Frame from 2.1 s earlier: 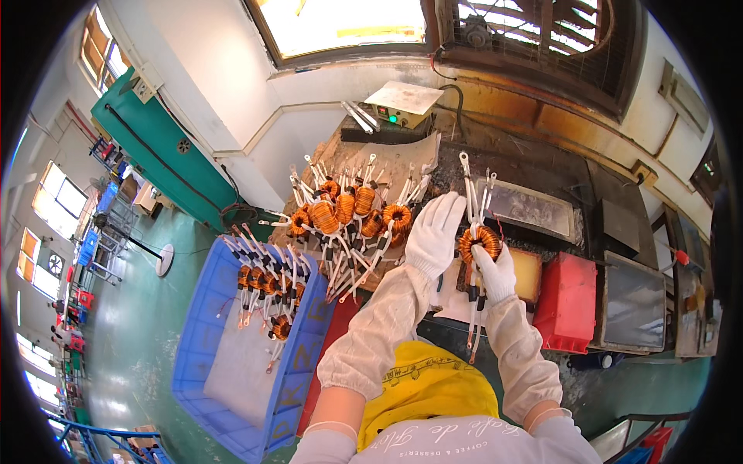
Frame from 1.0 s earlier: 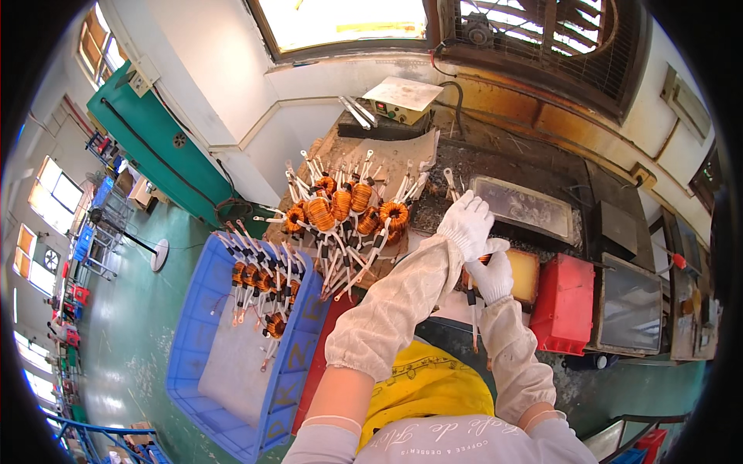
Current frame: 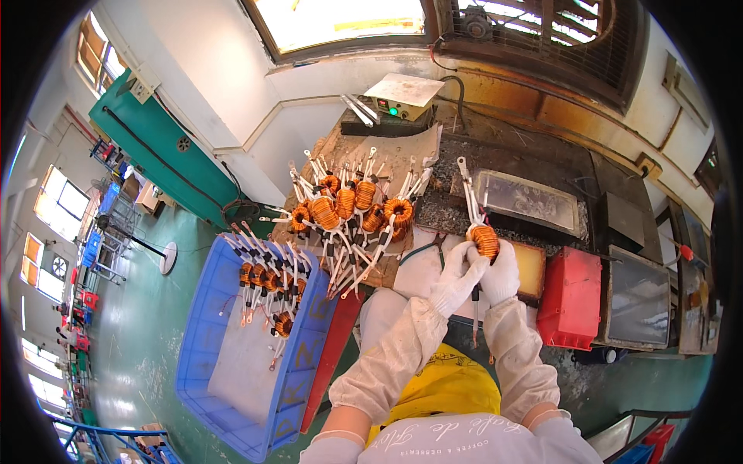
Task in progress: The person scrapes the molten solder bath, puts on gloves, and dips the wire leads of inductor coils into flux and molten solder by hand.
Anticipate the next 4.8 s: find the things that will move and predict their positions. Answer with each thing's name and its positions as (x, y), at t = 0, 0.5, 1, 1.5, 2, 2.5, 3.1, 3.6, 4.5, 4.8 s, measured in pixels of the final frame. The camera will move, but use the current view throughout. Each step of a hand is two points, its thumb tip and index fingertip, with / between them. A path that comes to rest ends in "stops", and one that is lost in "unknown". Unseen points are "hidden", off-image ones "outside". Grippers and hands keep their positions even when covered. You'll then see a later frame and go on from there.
copper inductor coil with white leads: (482, 242) (453, 246) (424, 246) (364, 221) (365, 205) (370, 217) (363, 200) stops
left hand: (482, 261)/(476, 247) (449, 252)/(450, 244) (428, 248)/(424, 239) (376, 226)/(357, 216) (380, 211)/(354, 206) (384, 227)/(357, 217) (377, 207)/(351, 200) (376, 200)/(351, 187) (342, 279)/(331, 264) (294, 313)/(280, 305)
right hand: (473, 249)/(491, 242) (445, 287)/(454, 253) (462, 305)/(463, 283) (563, 274)/(563, 268) stops

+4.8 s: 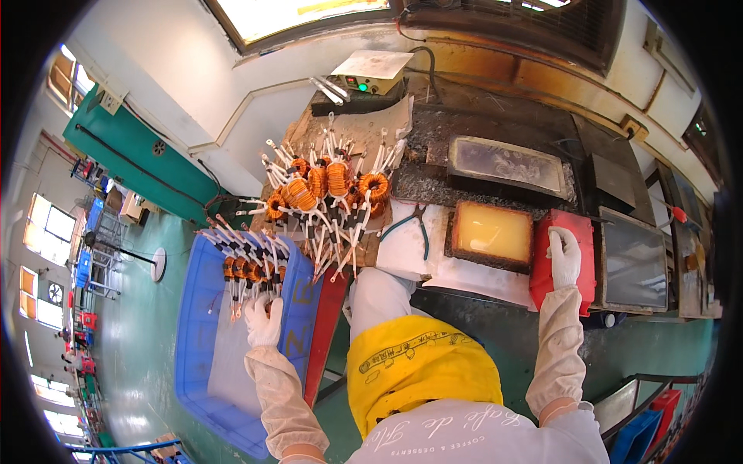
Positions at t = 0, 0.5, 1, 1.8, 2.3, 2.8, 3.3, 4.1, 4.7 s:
left hand: (279, 302)/(265, 295) (281, 307)/(284, 304) (345, 322)/(353, 315) (468, 375)/(485, 355) (470, 370)/(472, 364) outside outside outside outside
right hand: (553, 234)/(551, 229) (557, 230)/(553, 226) (524, 246)/(523, 236) (514, 291)/(509, 295) (570, 276)/(549, 279) (535, 296)/(518, 307) (537, 298)/(519, 308) (523, 301)/(507, 311) (516, 303)/(503, 314)

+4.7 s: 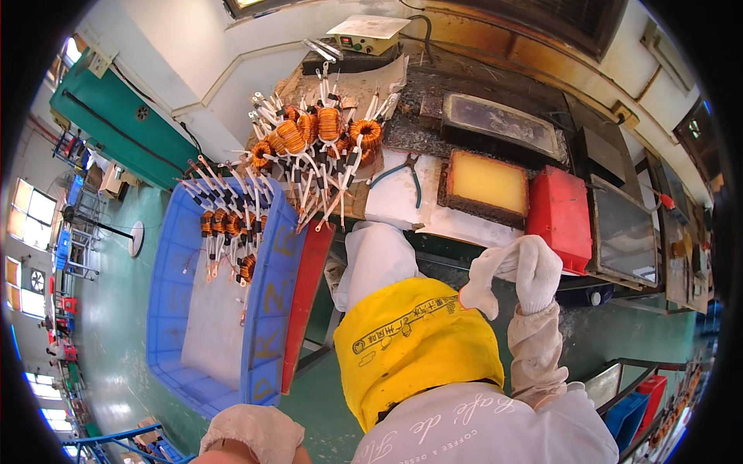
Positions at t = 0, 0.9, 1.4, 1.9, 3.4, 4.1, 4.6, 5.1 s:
left hand: outside (236, 413)/(232, 394) (312, 317)/(317, 306) (395, 344)/(394, 330) (351, 315)/(345, 297) (351, 258)/(381, 247) (228, 259)/(220, 247) (250, 271)/(239, 262)
right hand: (522, 241)/(508, 254) (520, 236)/(506, 253) (511, 241)/(499, 253) (488, 225)/(470, 232) (353, 380)/(359, 374) (369, 408)/(376, 399) (390, 365)/(393, 357) (386, 352)/(392, 346)

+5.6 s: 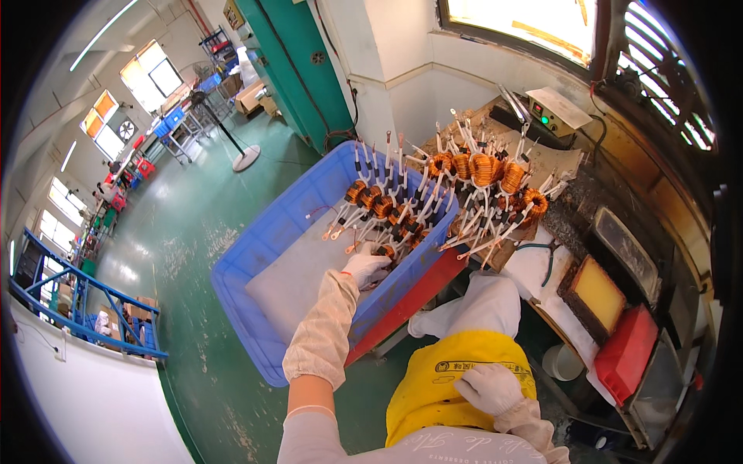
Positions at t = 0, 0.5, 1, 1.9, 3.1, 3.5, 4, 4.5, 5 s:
copper inductor coil with white leads: (383, 255) (343, 232) (482, 342) (561, 345) (577, 345) (593, 347) (645, 328) (631, 326) (630, 325)
left hand: (388, 258)/(386, 251) (348, 229)/(335, 226) (492, 348)/(496, 333) (499, 312)/(499, 284) (532, 343)/(541, 320) (536, 324)/(549, 316) (515, 348)/(527, 352) (499, 347)/(510, 357) (500, 344)/(513, 352)
right hand: (459, 386)/(468, 384) (490, 377)/(494, 375) (531, 368)/(533, 327) (545, 358)/(549, 337) (563, 357)/(558, 333) (590, 355)/(580, 339) (645, 329)/(645, 322) (629, 329)/(634, 320) (628, 328)/(634, 319)

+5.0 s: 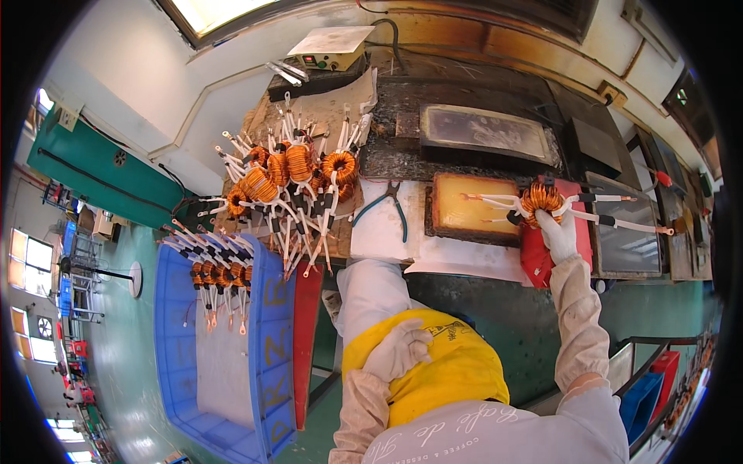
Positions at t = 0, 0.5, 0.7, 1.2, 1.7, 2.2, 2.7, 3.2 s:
copper inductor coil with white leads: (541, 203) (564, 200) (565, 208) (561, 201) (558, 195) (564, 183) (555, 162) (549, 157)
right hand: (538, 213)/(541, 196) (559, 210)/(562, 194) (560, 218)/(566, 202) (558, 206)/(558, 197) (557, 194)/(553, 189) (566, 181)/(560, 179) (556, 161)/(553, 163) (546, 154)/(548, 155)

